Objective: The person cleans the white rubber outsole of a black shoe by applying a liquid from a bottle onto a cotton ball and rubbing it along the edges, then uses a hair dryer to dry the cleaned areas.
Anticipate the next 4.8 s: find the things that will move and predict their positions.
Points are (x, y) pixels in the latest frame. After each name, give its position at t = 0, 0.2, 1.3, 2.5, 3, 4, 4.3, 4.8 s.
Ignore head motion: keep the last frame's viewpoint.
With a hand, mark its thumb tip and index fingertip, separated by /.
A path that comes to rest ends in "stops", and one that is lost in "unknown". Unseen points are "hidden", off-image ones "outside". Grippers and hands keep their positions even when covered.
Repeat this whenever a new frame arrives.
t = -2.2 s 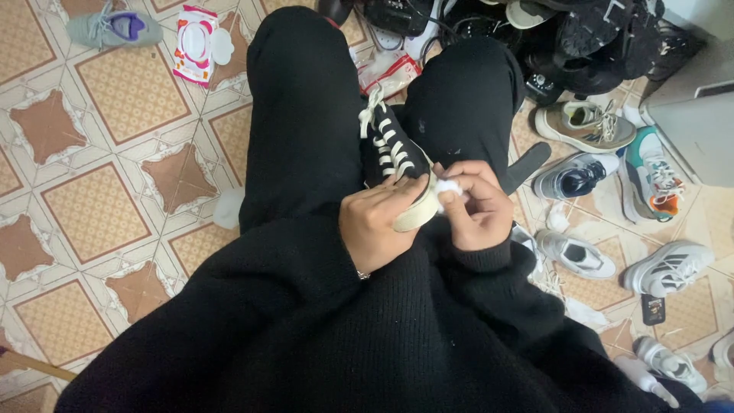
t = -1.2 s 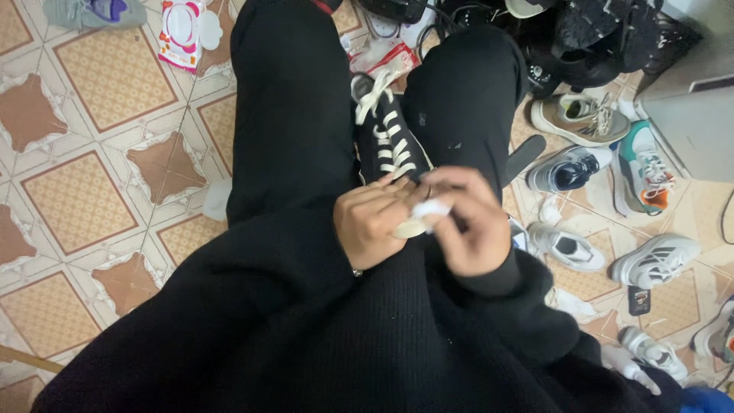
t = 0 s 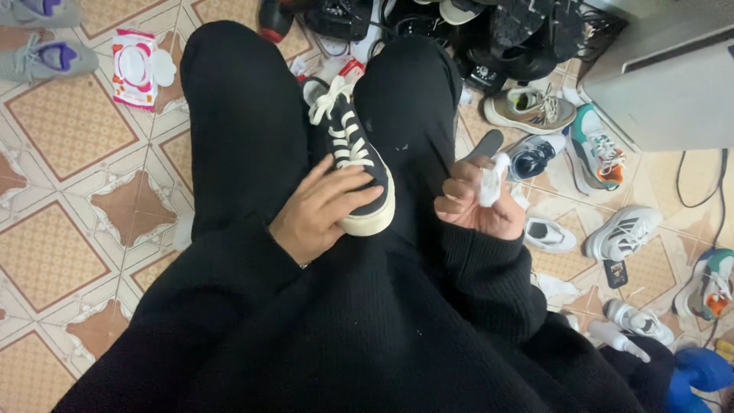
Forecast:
black sneaker with white laces and sole: (350, 158) (356, 153) (314, 233) stops
white cotton ball: (492, 181) (505, 171) (447, 166) (243, 143) (240, 170) (362, 117) (450, 147) (455, 162)
translucent plastic bottle: (183, 231) (183, 231) hidden (115, 206) outside (153, 204) (194, 244) (182, 257)
left hand: (365, 210)/(379, 191) (379, 207)/(387, 181) (194, 266)/(192, 244) (171, 196)/(103, 203) (142, 189)/(153, 183) (183, 201)/(130, 195) (218, 235)/(194, 238) (247, 283)/(208, 238)
right hand: (503, 173)/(490, 168) (509, 176)/(503, 163) (440, 177)/(455, 147) (247, 159)/(240, 121) (238, 189)/(231, 150) (360, 137)/(372, 94) (449, 164)/(463, 131) (452, 172)/(460, 152)

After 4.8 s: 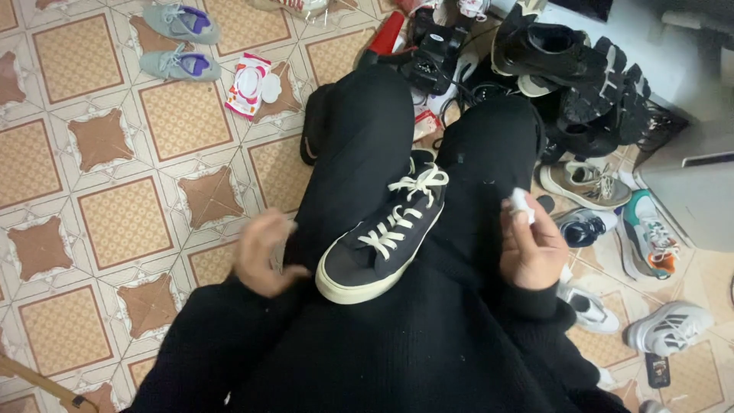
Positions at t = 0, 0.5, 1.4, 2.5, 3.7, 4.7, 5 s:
black sneaker with white laces and sole: (384, 235) (469, 203) (396, 209) (381, 124) (338, 13) outside outside
white cotton ball: (522, 205) (612, 226) (514, 202) hidden hidden hidden hidden
red and black hair dryer: (382, 40) (382, 40) (382, 40) (382, 40) (393, 30) (524, 46) (517, 11)
left hand: (315, 271)/(293, 223) (493, 240)/(526, 204) (374, 256)/(374, 195) (358, 148)/(351, 132) (343, 8)/(325, 19) outside/(359, 6) outside/(364, 3)
right hand: (518, 213)/(528, 197) (623, 240)/(624, 215) (507, 204)/(520, 203) (535, 253)/(536, 244) (394, 72)/(399, 72) (502, 105)/(505, 132) (489, 69)/(490, 84)

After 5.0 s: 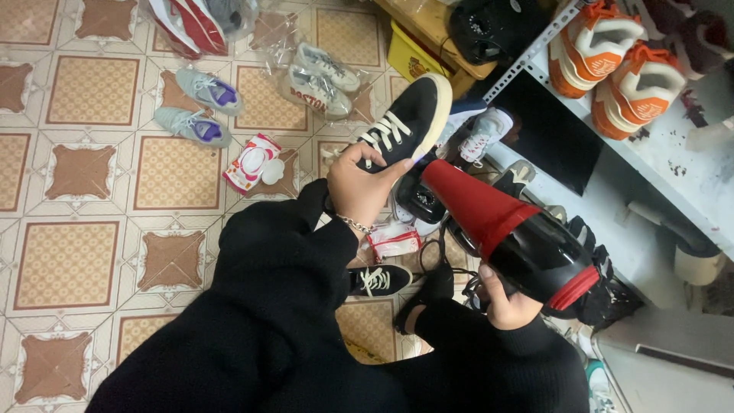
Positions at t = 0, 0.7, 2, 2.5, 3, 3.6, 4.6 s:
black sneaker with white laces and sole: (399, 132) (402, 134) (407, 145) (405, 162) (408, 153) (422, 149) (416, 146)
red and black hair dryer: (514, 235) (508, 235) (506, 232) (508, 230) (507, 229) (502, 226) (495, 225)
left hand: (406, 163)/(379, 166) (397, 156)/(379, 163) (394, 156)/(382, 164) (390, 161)/(377, 168) (396, 160)/(382, 168) (403, 163)/(389, 171) (397, 161)/(383, 169)
right hand: (479, 258)/(478, 270) (474, 269)/(471, 285) (472, 271)/(466, 290) (475, 268)/(470, 289) (474, 268)/(468, 283) (475, 261)/(473, 288) (471, 262)/(481, 253)

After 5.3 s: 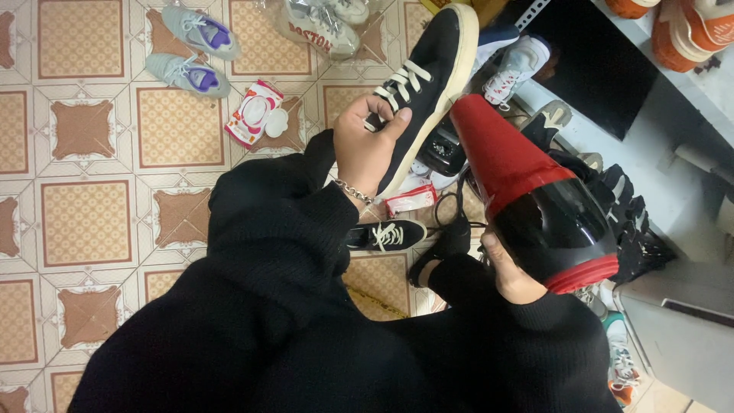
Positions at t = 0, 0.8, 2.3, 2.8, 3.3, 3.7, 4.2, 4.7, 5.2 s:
black sneaker with white laces and sole: (424, 94) (413, 95) (392, 94) (410, 93) (441, 205) (431, 328) (390, 355) (374, 331) (370, 332)
red and black hair dryer: (536, 198) (568, 201) (376, 208) (362, 218) stops
left hand: (403, 109)/(389, 120) (418, 111)/(374, 126) (399, 106)/(357, 121) (405, 109)/(368, 122) (406, 235)/(392, 198) outside/(397, 372) outside/(394, 389) outside/(374, 351) outside/(366, 344)
right hand: (488, 224)/(485, 229) (518, 237)/(502, 238) (394, 218)/(402, 209) (373, 189)/(382, 173) (469, 219)/(480, 182) (475, 337)/(428, 301) (433, 369)/(427, 315) (398, 338)/(408, 303) (394, 341)/(393, 305)

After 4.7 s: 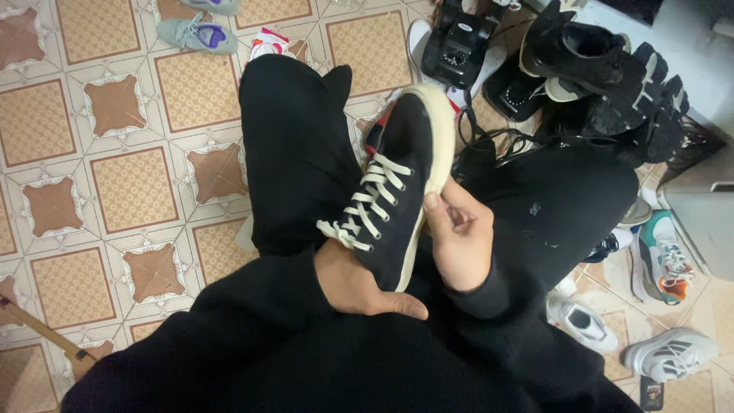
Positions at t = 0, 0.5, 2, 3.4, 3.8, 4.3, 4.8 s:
black sneaker with white laces and sole: (399, 189) (396, 191) (382, 198) (390, 158) outside outside outside
red and black hair dryer: (377, 132) (377, 132) (377, 132) (377, 132) (377, 132) (382, 132) outside
left hand: (426, 324)/(402, 208) (431, 310)/(393, 202) (409, 287)/(385, 206) (405, 216)/(394, 171) outside outside outside/(377, 11)
right hand: (423, 195)/(430, 166) (420, 198)/(415, 170) (430, 191)/(421, 169) (423, 156)/(425, 137) (413, 132)/(412, 127) (397, 150)/(406, 144) (513, 37)/(524, 57)

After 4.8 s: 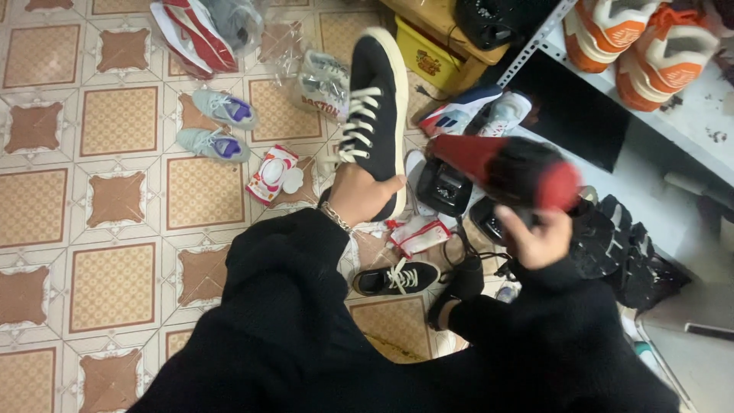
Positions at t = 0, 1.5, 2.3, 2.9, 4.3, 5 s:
black sneaker with white laces and sole: (374, 120) (430, 151) (424, 153) (422, 150) (437, 151) (474, 212)
red and black hair dryer: (507, 170) (571, 195) (565, 195) (571, 195) (374, 270) (411, 222)
left hand: (403, 173)/(385, 173) (449, 205)/(432, 189) (442, 205)/(427, 187) (426, 209)/(416, 212) (437, 225)/(433, 192) (464, 290)/(470, 243)
right hand: (503, 205)/(513, 222) (546, 229)/(534, 229) (540, 236)/(538, 230) (547, 233)/(540, 228) (402, 268)/(402, 265) (494, 231)/(500, 210)

